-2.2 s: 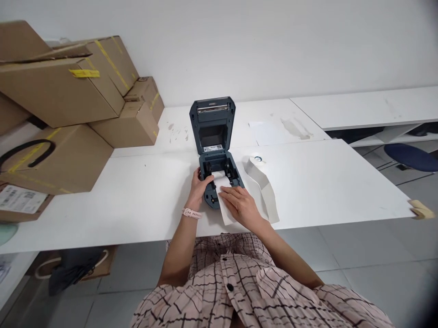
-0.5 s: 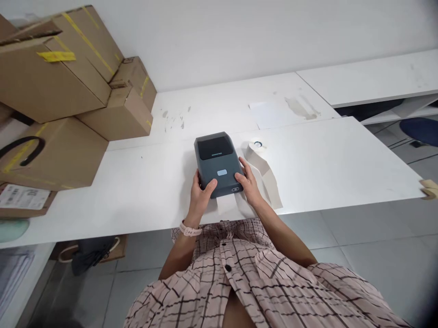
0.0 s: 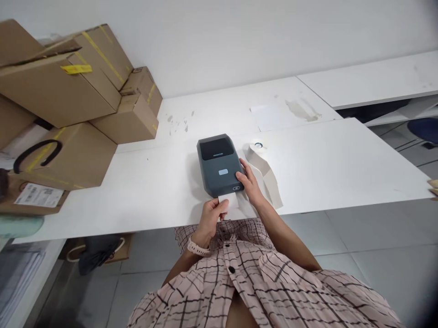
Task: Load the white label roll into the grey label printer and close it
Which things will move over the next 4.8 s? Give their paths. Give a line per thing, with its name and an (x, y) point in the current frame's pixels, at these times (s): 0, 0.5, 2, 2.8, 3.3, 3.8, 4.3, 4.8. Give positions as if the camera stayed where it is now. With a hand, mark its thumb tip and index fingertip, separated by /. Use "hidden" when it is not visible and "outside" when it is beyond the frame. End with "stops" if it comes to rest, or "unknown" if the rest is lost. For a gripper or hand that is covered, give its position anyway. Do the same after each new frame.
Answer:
grey label printer: (220, 166) (218, 163) (214, 150) (215, 153) (215, 152) (215, 152) (216, 151) (213, 144)
large white label roll: (257, 149) (257, 149) (257, 149) (257, 149) (257, 149) (257, 149) (258, 148) (217, 155)
small white paper roll: hidden hidden (220, 164) (244, 177) (306, 169) (275, 159) stops
left hand: (232, 198)/(227, 207) (201, 188)/(204, 185) (204, 166)/(199, 152) stops
right hand: (237, 172)/(240, 158) (222, 183)/(218, 174) (220, 163)/(214, 165) (256, 181)/(235, 175) (308, 174)/(299, 158) (278, 166)/(268, 150) (262, 157)/(252, 142) (219, 166)/(210, 148)

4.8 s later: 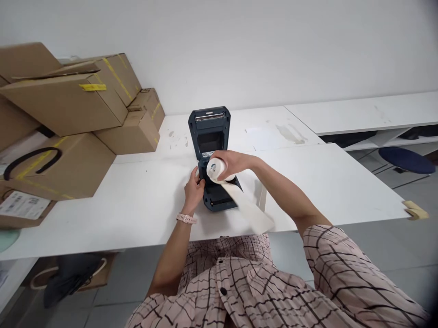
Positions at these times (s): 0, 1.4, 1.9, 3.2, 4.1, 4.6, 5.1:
grey label printer: (213, 159) (215, 164) (214, 163) (215, 164) (219, 178) stops
left hand: (203, 180)/(197, 167) (204, 179)/(199, 169) (211, 184)/(200, 174) (219, 190)/(201, 177) (209, 191)/(196, 182) (213, 194)/(208, 186) (212, 193)/(210, 186)
right hand: (219, 180)/(211, 163) (222, 204)/(215, 195) (220, 204)/(214, 195) (235, 156)/(234, 136) (238, 187)/(245, 171) (238, 190)/(238, 179) (237, 193)/(239, 180)

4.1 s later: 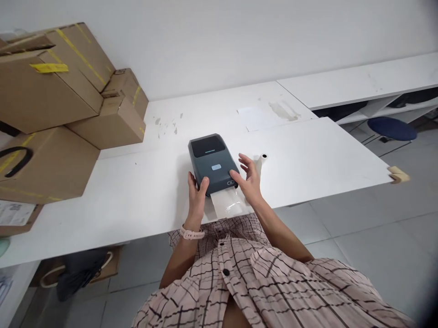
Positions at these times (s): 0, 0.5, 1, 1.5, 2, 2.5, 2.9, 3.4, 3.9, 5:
grey label printer: (213, 163) (213, 164) (215, 164) (217, 169) (207, 167) (207, 169) (213, 171) (215, 165) (211, 151) (210, 151)
large white label roll: (211, 160) (211, 160) (211, 160) (211, 160) (211, 160) (211, 160) (211, 160) (211, 160) (211, 160) (242, 130)
left hand: (203, 178)/(190, 170) (208, 181)/(202, 173) (207, 179)/(204, 173) (220, 209)/(218, 209) (223, 207)/(219, 215) (207, 202)/(212, 206) (199, 188)/(195, 175) (198, 188)/(193, 174) (195, 157)/(188, 151) (198, 169)/(198, 162)
right hand: (233, 171)/(239, 153) (233, 174)/(232, 163) (232, 177)/(234, 163) (221, 184)/(217, 172) (213, 182)/(211, 173) (214, 181)/(208, 175) (233, 172)/(232, 156) (241, 173)/(237, 162) (211, 98)/(220, 84) (240, 138)/(231, 113)

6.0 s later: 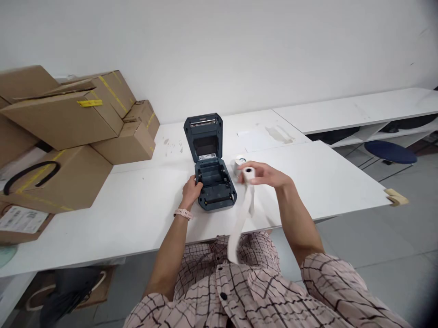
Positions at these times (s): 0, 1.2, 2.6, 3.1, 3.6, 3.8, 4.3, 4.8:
grey label printer: (210, 169) (209, 166) (211, 173) (214, 180) stops
small white paper roll: (248, 174) (212, 184) stops
left hand: (199, 184)/(199, 177) (204, 181)/(202, 176) (199, 201)/(190, 194) (211, 192)/(201, 183) (211, 210)/(206, 210) (227, 216)/(224, 224) (197, 208)/(199, 205) (197, 188)/(194, 182)
right hand: (248, 183)/(235, 171) (215, 202)/(210, 194) (226, 124)/(216, 119) (226, 187)/(233, 173) (227, 187)/(232, 173) (227, 187)/(232, 174) (217, 196)/(210, 187) (232, 173)/(234, 153)

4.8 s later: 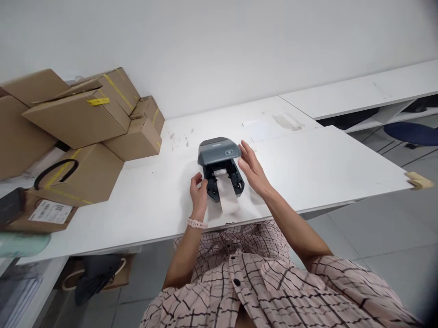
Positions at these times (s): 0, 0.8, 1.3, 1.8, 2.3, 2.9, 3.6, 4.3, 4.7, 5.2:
grey label printer: (220, 167) (215, 159) stops
large white label roll: (247, 152) (247, 152) (247, 152) (247, 152) (247, 152) (244, 148) (218, 167) stops
small white paper roll: (220, 173) (219, 169) (224, 171) (306, 166) (261, 161) stops
left hand: (204, 178)/(201, 173) (208, 174)/(198, 161) (207, 173)/(198, 162) (206, 173)/(198, 162) (205, 173)/(198, 163) (205, 173)/(198, 163) (205, 173)/(197, 163) (205, 173)/(199, 164) (207, 172)/(200, 166) (214, 182)/(206, 177)
right hand: (238, 160)/(240, 140) (219, 169)/(216, 171) (222, 173)/(216, 175) (305, 173)/(296, 165) (263, 166)/(258, 159) (245, 153)/(241, 144) (216, 177)/(210, 165) (221, 199)/(214, 187) (220, 203)/(214, 186) (220, 209)/(214, 186)

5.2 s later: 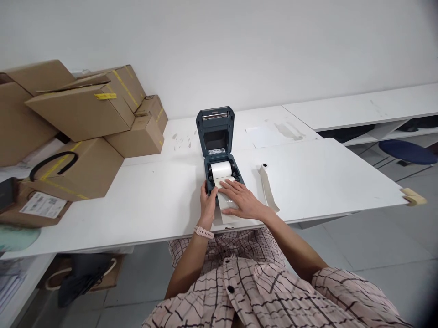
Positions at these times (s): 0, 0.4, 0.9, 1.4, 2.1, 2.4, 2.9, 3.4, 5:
grey label printer: (219, 160) (219, 161) (221, 162) (224, 172) (224, 172) (224, 173) (224, 174) (224, 172) hidden
left hand: (216, 185)/(208, 179) (217, 186)/(208, 179) (213, 185)/(204, 180) (216, 182)/(203, 177) (216, 185)/(208, 178) (216, 184)/(208, 177) (236, 211)/(232, 217) (207, 199)/(206, 196) unknown
right hand: (221, 213)/(216, 189) (234, 134)/(235, 115) (237, 109)/(224, 115) (237, 178)/(242, 169) (237, 182)/(240, 172) (237, 182)/(241, 171) (238, 182)/(240, 172) (224, 190)/(218, 182) (220, 157)/(213, 146)

